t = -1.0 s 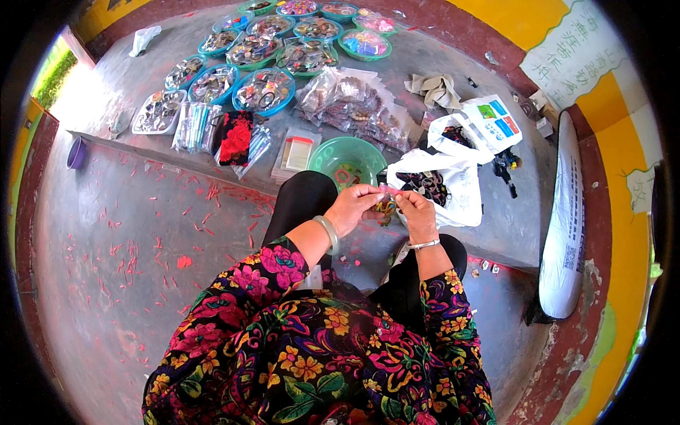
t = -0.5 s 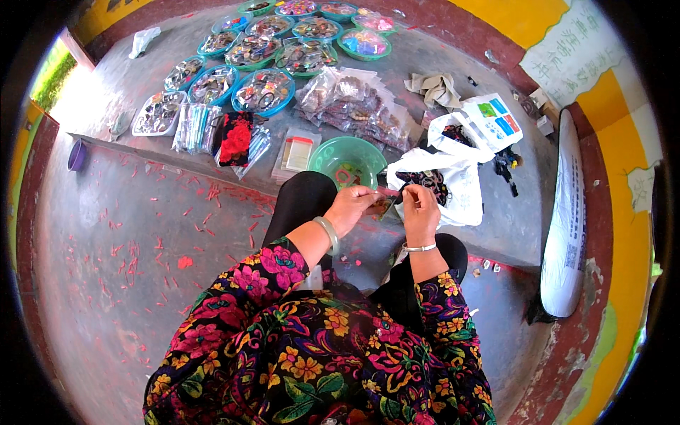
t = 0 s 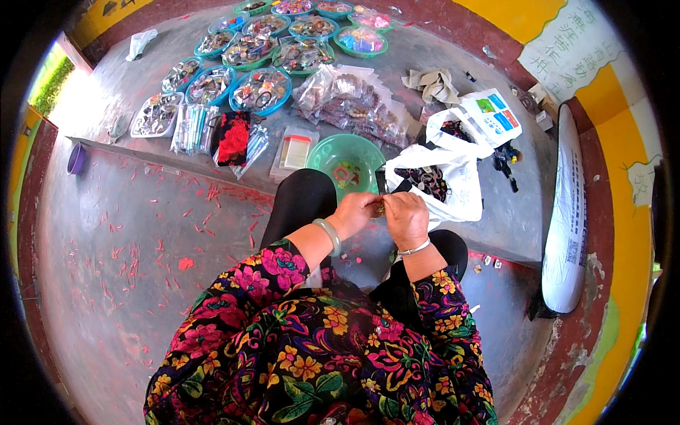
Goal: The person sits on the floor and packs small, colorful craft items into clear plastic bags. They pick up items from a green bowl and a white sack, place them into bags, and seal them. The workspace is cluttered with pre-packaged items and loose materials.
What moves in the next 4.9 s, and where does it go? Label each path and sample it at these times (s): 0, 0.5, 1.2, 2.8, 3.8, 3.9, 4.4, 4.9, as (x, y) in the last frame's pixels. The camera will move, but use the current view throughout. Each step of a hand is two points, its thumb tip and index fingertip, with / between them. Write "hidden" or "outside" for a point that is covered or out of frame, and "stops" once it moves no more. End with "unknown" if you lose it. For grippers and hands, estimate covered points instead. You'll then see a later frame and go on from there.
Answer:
left hand: (380, 207)/(384, 202) (379, 206)/(383, 203) (368, 185)/(374, 186) (377, 195)/(382, 199) (377, 195)/(381, 199) (378, 194)/(381, 199) (377, 193)/(381, 201) (343, 156)/(358, 159)
right hand: (388, 201)/(389, 202) (396, 201)/(397, 201) (419, 190)/(419, 188) (394, 202)/(392, 197) (390, 199)/(389, 199) stops

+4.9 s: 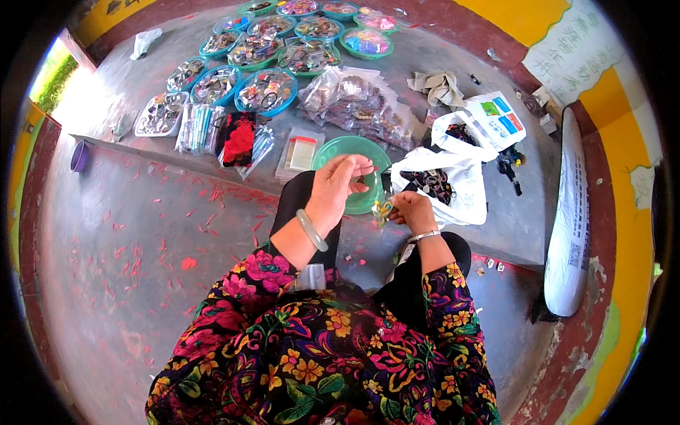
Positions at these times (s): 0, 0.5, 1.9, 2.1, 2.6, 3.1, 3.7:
small clear bag of colorful craft items: (382, 211) (350, 176) stops
bundle of clear plastic bags with red strip: (309, 277) (309, 277) (357, 182) stops
left hand: (350, 159)/(364, 161) (300, 239)/(289, 229) (341, 179)/(337, 172) (357, 173)/(360, 170) (297, 254)/(308, 234) (300, 242)/(312, 235) (346, 296)/(356, 281)
right hand: (394, 198)/(391, 203) (385, 211)/(382, 216) (468, 255)/(468, 252) (465, 267)/(468, 260) (457, 284)/(459, 274) (468, 275)/(464, 266) (455, 321)/(453, 313)

